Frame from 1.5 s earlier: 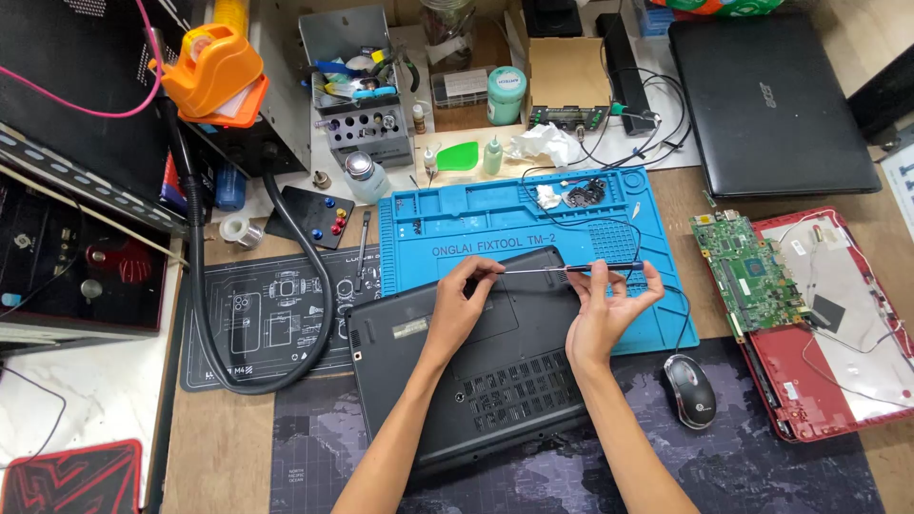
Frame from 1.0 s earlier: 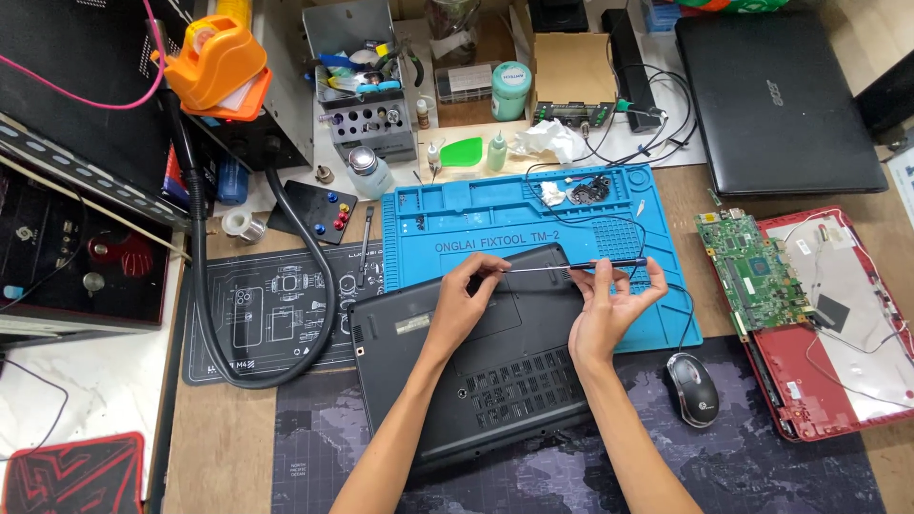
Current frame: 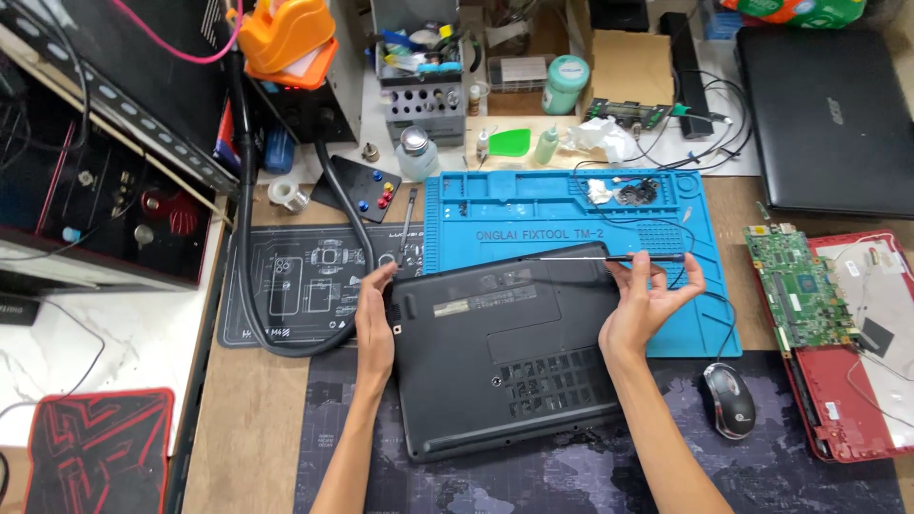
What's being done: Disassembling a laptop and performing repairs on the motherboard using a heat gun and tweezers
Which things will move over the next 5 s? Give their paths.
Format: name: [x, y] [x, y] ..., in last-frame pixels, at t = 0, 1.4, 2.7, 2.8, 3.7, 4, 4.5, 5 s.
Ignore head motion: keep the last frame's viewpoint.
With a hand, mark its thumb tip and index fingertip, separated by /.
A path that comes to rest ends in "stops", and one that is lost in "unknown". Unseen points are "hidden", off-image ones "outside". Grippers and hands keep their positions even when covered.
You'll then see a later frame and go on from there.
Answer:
precision screwdriver: [617, 258] [354, 269] [346, 269] [351, 266] [349, 264] [346, 268] [344, 269] [353, 272]
left hand: [369, 288]/[395, 267] [326, 296]/[371, 264] [337, 293]/[381, 271] stops
right hand: [644, 256]/[687, 258] [352, 272]/[356, 254] [341, 265]/[337, 253] [347, 266]/[346, 256] [346, 258]/[342, 247] [338, 272]/[337, 262] [337, 273]/[339, 262] [356, 267]/[351, 261]

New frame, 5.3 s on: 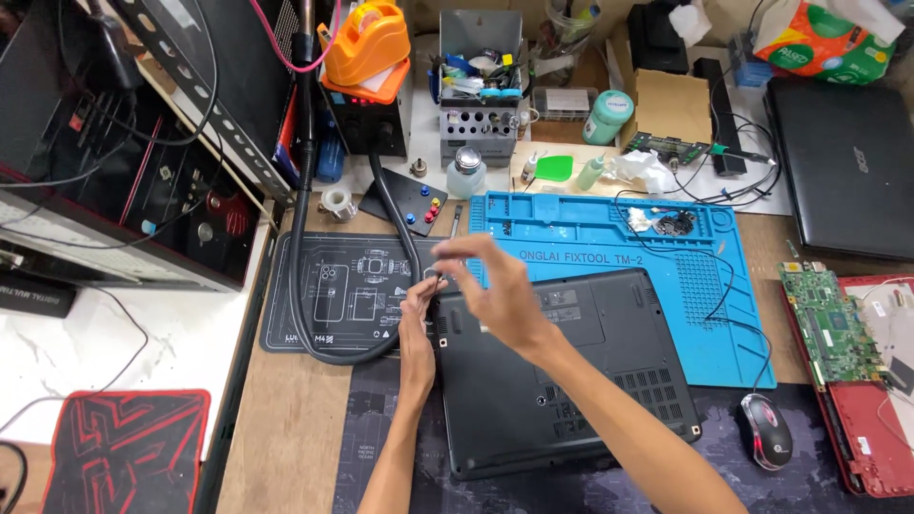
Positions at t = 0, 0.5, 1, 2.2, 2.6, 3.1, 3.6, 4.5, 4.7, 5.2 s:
black Acer laptop: [564, 371] [556, 368] [556, 366] [582, 374] [586, 374] [627, 321] [610, 251] [594, 256] [584, 256] [639, 275]
precision screwdriver: [438, 271] [481, 144] [462, 141] hidden hidden hidden hidden hidden hidden hidden
left hand: [401, 300]/[439, 281] [398, 302]/[437, 279] [401, 303]/[438, 280] [471, 324]/[471, 293] [474, 327]/[474, 294] [412, 346]/[484, 309] [455, 262]/[454, 258] [458, 287]/[451, 270] [452, 289]/[449, 273] [495, 336]/[487, 319]
right hand: [443, 263]/[437, 250] [478, 152]/[491, 153] [465, 150]/[451, 144] [549, 474]/[548, 409] [553, 468]/[560, 440] [583, 353]/[596, 319] [661, 238]/[785, 206] [684, 256]/[722, 220] [677, 260]/[693, 225] [680, 261]/[690, 231]

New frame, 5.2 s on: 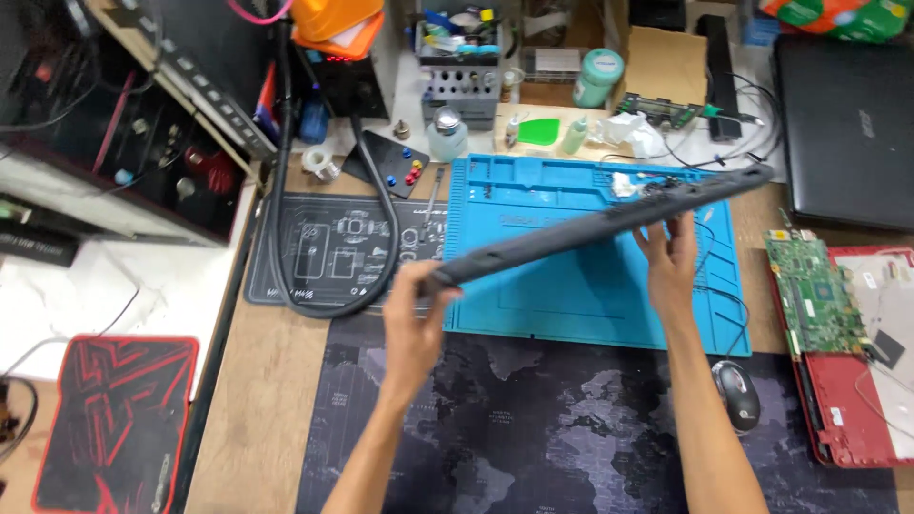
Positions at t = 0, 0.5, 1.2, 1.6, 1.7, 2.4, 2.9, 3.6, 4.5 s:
black Acer laptop: [597, 228] [484, 266] [359, 366] [319, 368] [302, 372] [168, 352] [169, 349] [154, 348] [154, 348]
left hand: [454, 288]/[444, 270] [338, 304]/[315, 278] [208, 326]/[209, 345] [181, 336]/[159, 326] [175, 338]/[152, 328] [92, 342]/[74, 326] [103, 341]/[80, 325] [273, 317]/[231, 284] [295, 288]/[288, 258]
right hand: [653, 221]/[666, 191] [592, 277]/[596, 258] [425, 403]/[428, 372] [360, 401]/[362, 371] [343, 403]/[347, 372] [209, 366]/[239, 346] [215, 358]/[261, 383] [406, 240]/[414, 225] [450, 232]/[448, 214]

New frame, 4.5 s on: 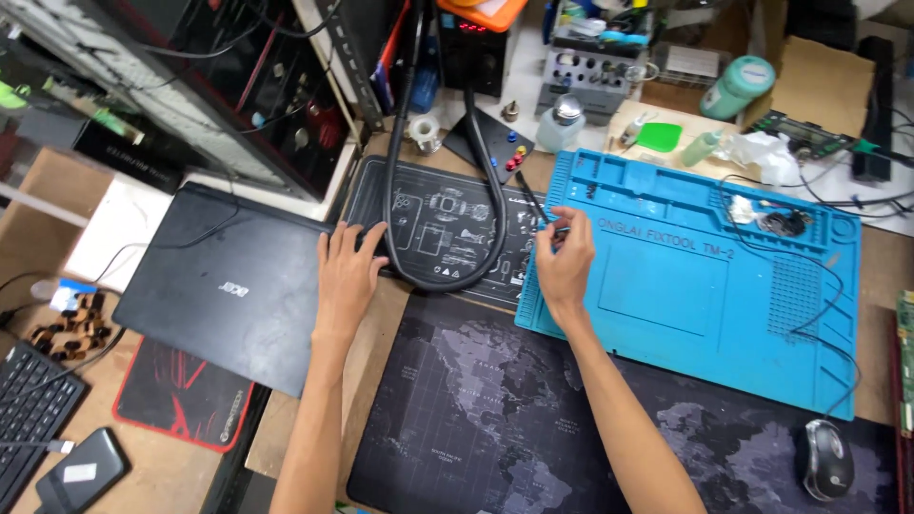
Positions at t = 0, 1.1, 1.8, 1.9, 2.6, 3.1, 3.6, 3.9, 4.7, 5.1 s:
slim dark metal tool: [534, 203] [583, 219] [592, 76] [588, 77] hidden hidden hidden hidden hidden hidden
small white tissue wad: [741, 210] [741, 210] [741, 210] [741, 210] [741, 210] [743, 209] [699, 210] stops
left hand: [383, 256]/[383, 225] [590, 224]/[606, 217] [560, 209]/[567, 199] [559, 208]/[569, 201] [557, 209]/[571, 206] [562, 211]/[575, 208] [563, 213]/[578, 211] [567, 214]/[581, 212] stops
right hand: [552, 230]/[555, 211] [609, 206]/[609, 194] [608, 66]/[611, 72] [600, 66]/[604, 76] [581, 84]/[578, 78] [756, 227]/[747, 216] [721, 246]/[720, 214] [771, 238]/[762, 225] [761, 208]/[756, 199] [743, 205]/[739, 201]

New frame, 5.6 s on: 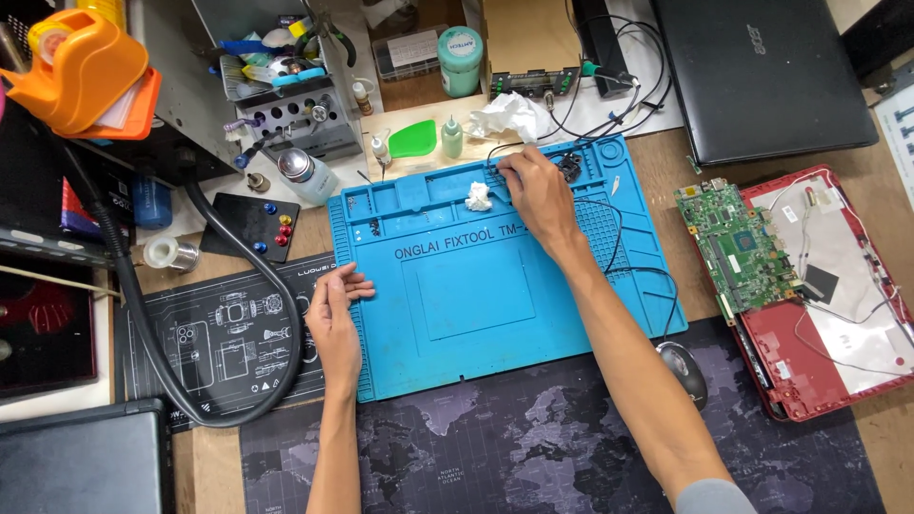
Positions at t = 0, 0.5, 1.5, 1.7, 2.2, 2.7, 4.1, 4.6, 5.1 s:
green motherboard: [735, 244] [735, 244] [735, 244] [735, 244] [735, 244] [735, 244] [721, 229] [679, 268] [488, 303]
left hand: [332, 278]/[355, 265] [332, 278]/[356, 266] [333, 278]/[356, 265] [334, 278]/[355, 265] [334, 278]/[355, 267] [334, 279]/[356, 267] [567, 288]/[580, 286] [563, 288]/[582, 267] [423, 295]/[431, 284]
right hand: [504, 170]/[498, 168] [526, 186]/[508, 176] [610, 163]/[618, 152] [607, 156]/[613, 144] [610, 147]/[610, 141] [606, 150]/[610, 143] [685, 242]/[740, 205] [696, 289]/[666, 206] [559, 303]/[553, 281]

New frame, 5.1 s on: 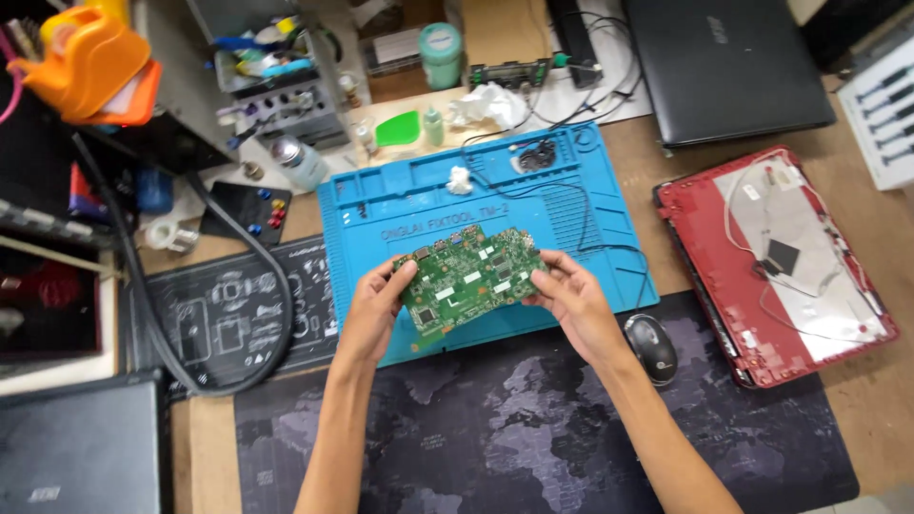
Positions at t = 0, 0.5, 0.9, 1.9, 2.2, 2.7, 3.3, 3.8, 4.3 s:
green motherboard: [471, 280] [433, 280] [436, 289] stops
small white-capped dropper bottle: [364, 137] [364, 137] [364, 137] [364, 137] [364, 137] [370, 141] [420, 185] [512, 238] [500, 233]
left hand: [409, 271]/[417, 263] [367, 286]/[370, 265] [375, 293]/[375, 279] [348, 258]/[354, 251] [340, 261]/[353, 255] stops
right hand: [538, 278]/[533, 259] [494, 299]/[499, 280] [490, 298]/[500, 274] [414, 232]/[412, 217] [358, 141]/[353, 118] [363, 135]/[361, 129] [430, 166]/[426, 159] [508, 203]/[502, 199] [480, 244]/[499, 190]

